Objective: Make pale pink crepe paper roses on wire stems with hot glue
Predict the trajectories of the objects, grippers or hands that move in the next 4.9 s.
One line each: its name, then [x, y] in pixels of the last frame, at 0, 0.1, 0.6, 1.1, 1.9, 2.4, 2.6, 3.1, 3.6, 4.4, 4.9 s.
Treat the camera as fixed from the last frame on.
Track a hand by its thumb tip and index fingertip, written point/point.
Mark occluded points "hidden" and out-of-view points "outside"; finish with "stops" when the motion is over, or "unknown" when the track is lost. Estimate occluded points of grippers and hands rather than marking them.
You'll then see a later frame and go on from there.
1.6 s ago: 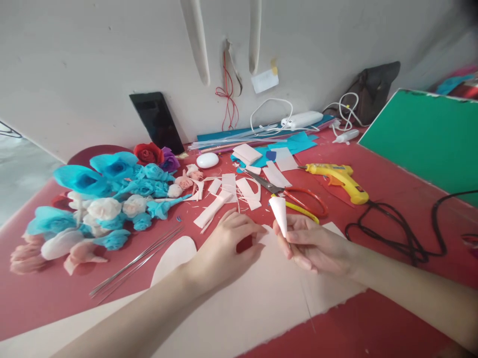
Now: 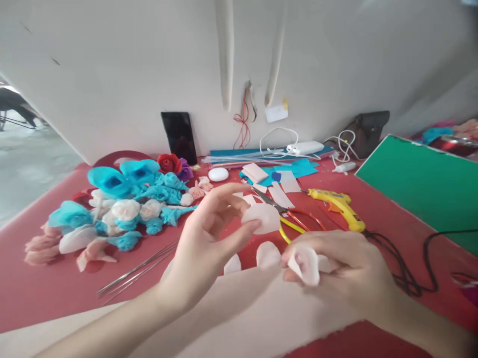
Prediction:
pale pink paper rose on wire stem: [305, 266] [289, 267] [284, 250] [280, 240] [266, 230] [263, 225] [264, 226] [261, 226] [261, 226] [265, 225] [268, 224]
pale pink crepe paper petal: [261, 218] [261, 213] [274, 226] [277, 228] [279, 223] stops
left hand: [254, 222]/[251, 197] [254, 223]/[259, 211] [259, 244]/[285, 244] [271, 258]/[280, 245] [265, 244]/[273, 235] [264, 239]/[272, 234] [262, 241]/[275, 236] [257, 247]/[268, 250] [258, 241]/[273, 244] [263, 241]/[269, 239] [264, 242]/[269, 236]
right hand: [286, 280]/[294, 274] [278, 273]/[282, 275] [264, 264]/[261, 257] [261, 257]/[272, 266] [259, 253]/[262, 260] [258, 253]/[265, 259] [259, 250]/[266, 258] [260, 243]/[266, 253] [266, 246]/[262, 255] [257, 248]/[267, 257] [260, 254]/[266, 260]

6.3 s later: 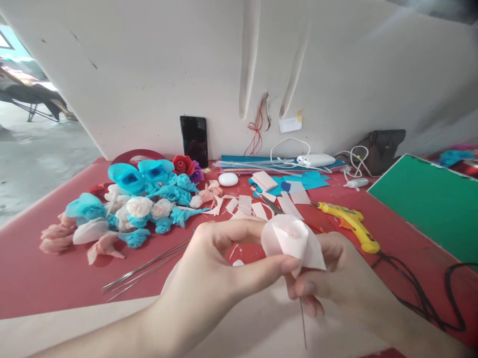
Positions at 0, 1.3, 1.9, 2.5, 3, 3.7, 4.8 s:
pale pink paper rose on wire stem: [291, 239] [285, 230] [286, 234] [283, 243] [279, 249] [272, 255] [278, 285]
pale pink crepe paper petal: [308, 249] [302, 238] [302, 242] [302, 250] [298, 255] [287, 263] [296, 275]
left hand: [298, 261]/[298, 271] [283, 257]/[284, 274] [291, 253]/[293, 272] [294, 278]/[294, 213] [299, 288]/[296, 219] [291, 284]/[302, 224] [283, 271]/[301, 292]
right hand: [287, 294]/[292, 289] [281, 275]/[282, 290] [277, 271]/[287, 285] [298, 277]/[296, 309] [301, 280]/[303, 306] [285, 279]/[288, 296] [302, 316]/[307, 323]

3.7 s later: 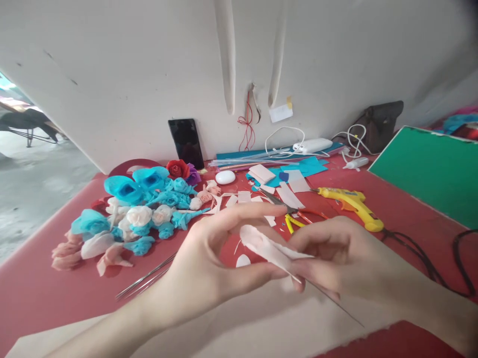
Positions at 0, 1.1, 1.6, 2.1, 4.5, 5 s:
pale pink paper rose on wire stem: [265, 248] [274, 276] [274, 282] [278, 274] hidden hidden
pale pink crepe paper petal: [280, 254] [290, 264] [298, 259] [309, 275] [292, 273] [296, 268]
left hand: [285, 273]/[288, 214] [276, 262]/[295, 281] unknown
right hand: [280, 270]/[284, 285] [301, 302]/[304, 309] [301, 291]/[315, 308] [300, 301]/[321, 310] [301, 282]/[304, 299] [305, 281]/[326, 310]

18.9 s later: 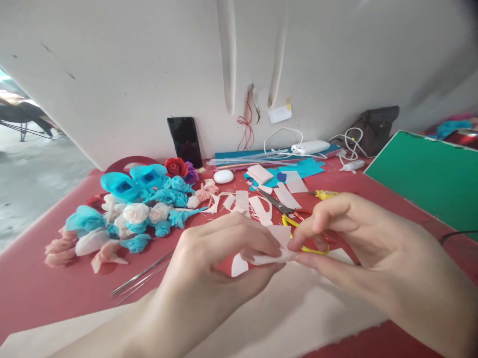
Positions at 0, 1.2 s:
pale pink paper rose on wire stem: [267, 259] [260, 240]
pale pink crepe paper petal: [279, 241] [274, 233]
left hand: [269, 258]/[282, 268] [268, 247]/[267, 248]
right hand: [297, 252]/[316, 241] [304, 204]/[298, 194]

